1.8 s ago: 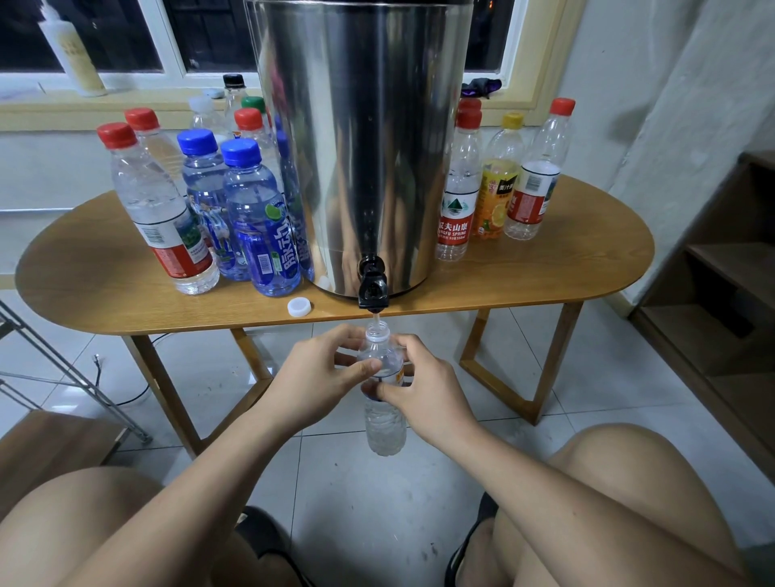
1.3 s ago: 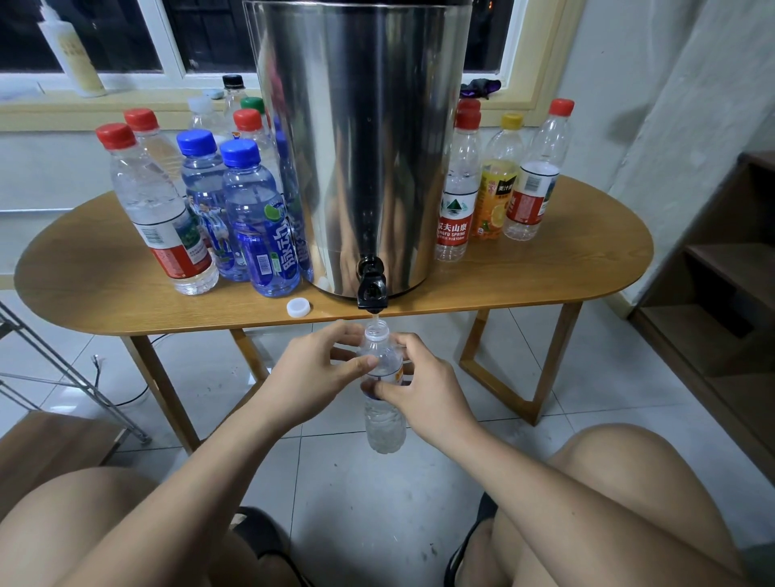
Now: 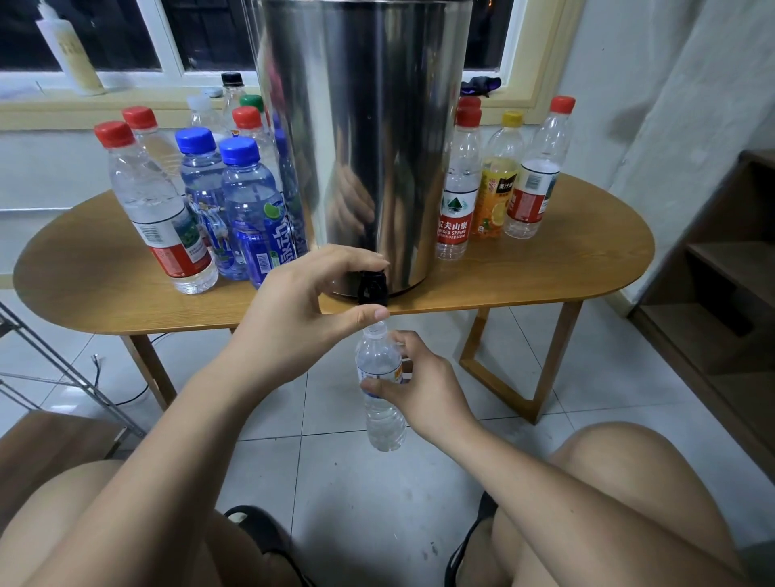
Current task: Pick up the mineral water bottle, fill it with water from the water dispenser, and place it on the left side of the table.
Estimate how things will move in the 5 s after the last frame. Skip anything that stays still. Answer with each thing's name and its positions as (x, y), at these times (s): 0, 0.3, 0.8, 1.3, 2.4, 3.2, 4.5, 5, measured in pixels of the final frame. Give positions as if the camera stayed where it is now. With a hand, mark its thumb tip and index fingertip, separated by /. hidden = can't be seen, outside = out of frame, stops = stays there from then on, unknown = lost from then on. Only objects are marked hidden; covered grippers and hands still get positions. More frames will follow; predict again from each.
clear mineral water bottle with blue label: (381, 387) (382, 387) (381, 386) (382, 386) (382, 384) (377, 391) (372, 412) (372, 412)
white bottle cap: hidden hidden hidden hidden hidden (297, 305) (354, 355) (354, 352)
black dispenser tap lever: (373, 290) (372, 291) (372, 290) (372, 289) (374, 251) stops
left hand: (383, 310)/(382, 267) (384, 314)/(384, 276) (384, 312)/(384, 275) (384, 313)/(383, 280) (367, 245)/(379, 234) (309, 309)/(301, 286) (356, 367)/(368, 343) (365, 357)/(372, 341)
right hand: (363, 379)/(386, 338) (363, 378)/(385, 337) (363, 378)/(385, 336) (363, 377)/(386, 335) (363, 377)/(385, 334) (359, 389)/(377, 347) (349, 415)/(369, 362) (348, 413)/(368, 360)

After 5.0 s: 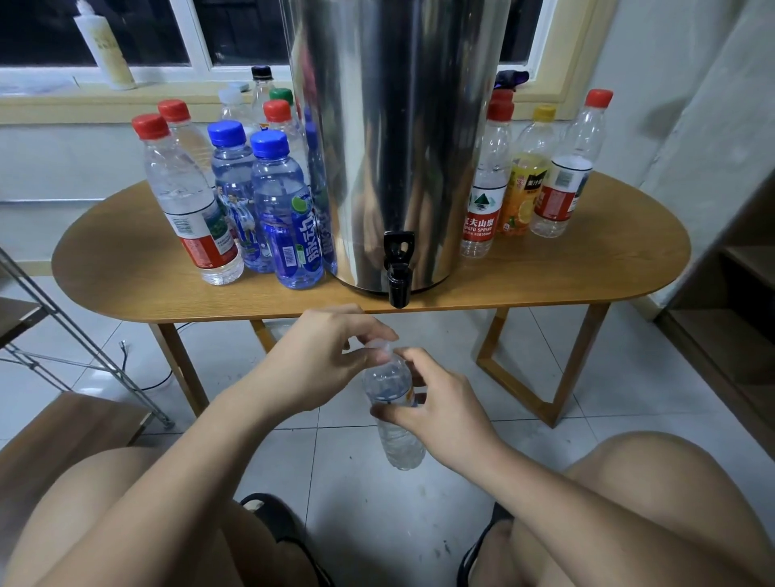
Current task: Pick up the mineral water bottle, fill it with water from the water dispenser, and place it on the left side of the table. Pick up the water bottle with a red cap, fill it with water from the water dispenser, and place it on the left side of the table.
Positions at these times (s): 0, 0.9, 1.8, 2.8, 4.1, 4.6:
clear mineral water bottle with blue label: (394, 408) (408, 384) (299, 282) (223, 219) (196, 189) (192, 187)
white bottle cap: (378, 347) (408, 322) (286, 196) (187, 138) (164, 116) (159, 113)
clear water bottle with red label: (487, 184) (487, 184) (487, 184) (488, 183) (466, 246) (431, 308)
red bottle cap: (500, 109) (500, 109) (500, 109) (501, 109) (485, 157) (455, 222)
left hand: (389, 353)/(396, 337) (399, 412)/(394, 359) (315, 328)/(300, 275) (248, 278)/(208, 249) (218, 241)/(193, 229) (234, 248)/(206, 231)
right hand: (370, 408)/(390, 355) (390, 383)/(412, 333) (403, 361)/(412, 337) (478, 209)/(512, 190) (448, 285)/(478, 243) (416, 345)/(445, 303)

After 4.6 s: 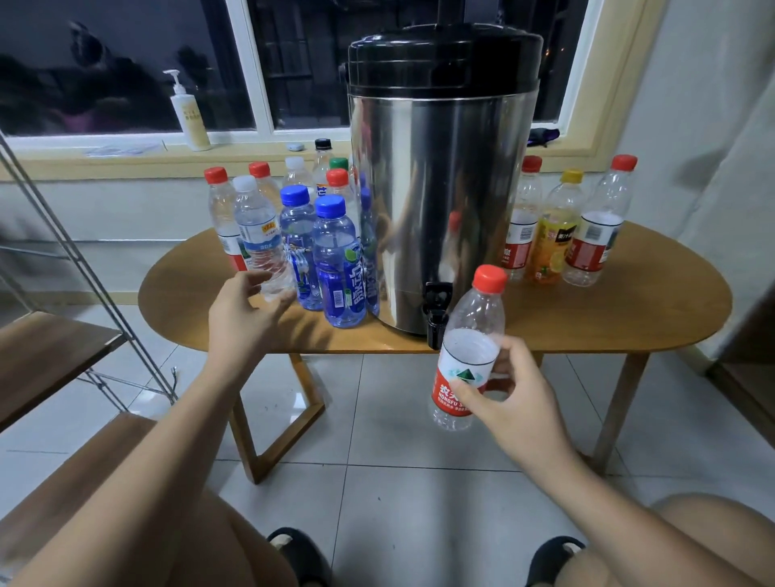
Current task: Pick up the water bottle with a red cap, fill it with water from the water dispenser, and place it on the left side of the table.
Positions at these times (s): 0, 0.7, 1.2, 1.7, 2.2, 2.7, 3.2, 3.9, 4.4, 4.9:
clear water bottle with red label: (467, 352) (406, 428) (428, 443) (432, 442) (429, 436) (432, 429) (437, 428) (442, 417) stops
red bottle cap: (489, 278) (391, 361) (402, 379) (396, 389) (390, 392) (391, 374) (357, 335) hidden hidden hidden
black dispenser tap lever: (437, 294) (437, 294) (437, 294) (437, 294) (437, 294) (437, 294) (437, 294) (437, 294) (436, 298) (436, 313)
left hand: (293, 291)/(270, 275) (398, 367)/(399, 343) (403, 385)/(410, 363) (400, 395)/(398, 381) (409, 396)/(392, 382) (399, 382)/(393, 367) (370, 346)/(356, 329) (423, 308)/(422, 279) (440, 320)/(444, 290) (445, 323)/(436, 313)
right hand: (451, 385)/(479, 347) (399, 456)/(416, 416) (404, 448)/(418, 393) (406, 453)/(418, 393) (409, 456)/(419, 394) (410, 447)/(423, 388) (415, 431)/(437, 385) (421, 421)/(442, 380) stops

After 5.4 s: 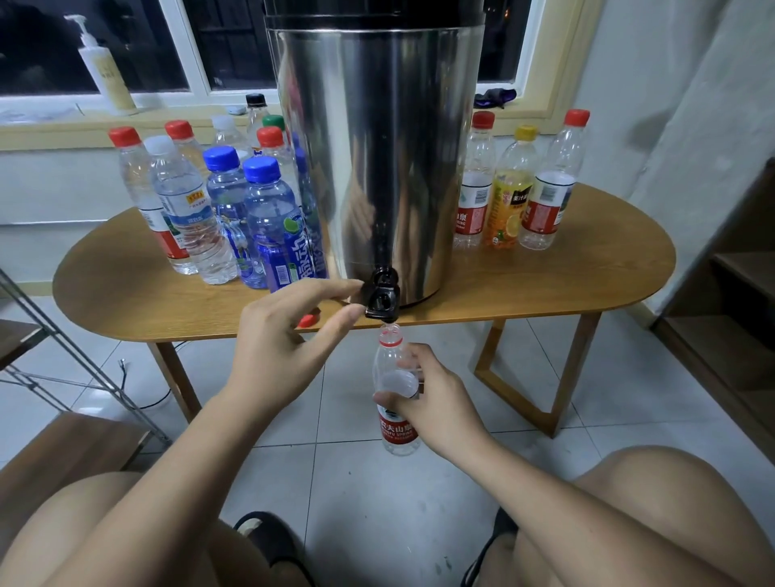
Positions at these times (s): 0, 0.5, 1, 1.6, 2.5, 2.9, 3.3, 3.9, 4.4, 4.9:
left hand: (354, 305)/(353, 284) (387, 368)/(375, 336) (388, 372)/(382, 353) (390, 369)/(385, 352) stops

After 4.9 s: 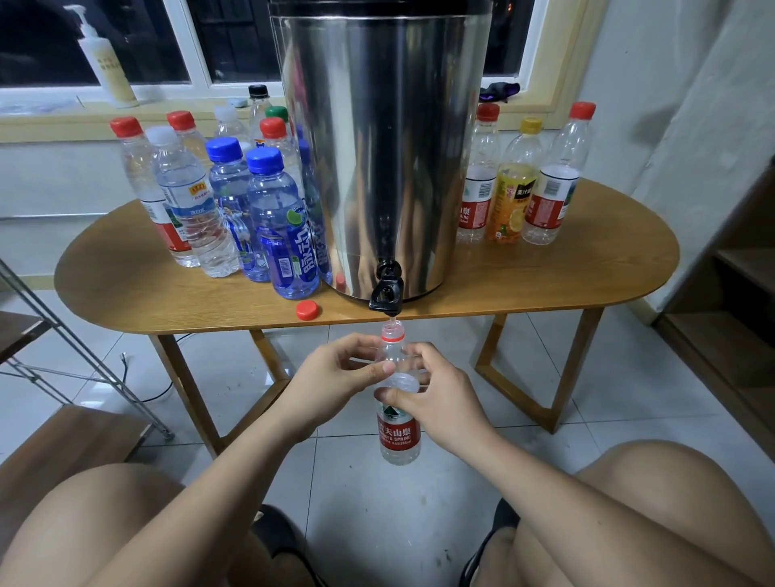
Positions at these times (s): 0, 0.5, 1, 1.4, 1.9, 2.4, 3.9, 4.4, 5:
left hand: (392, 360)/(390, 343) (391, 360)/(389, 343) (391, 359)/(389, 344) (391, 358)/(389, 343) (391, 360)/(389, 346) (383, 349)/(386, 338) (392, 308)/(395, 276) stops

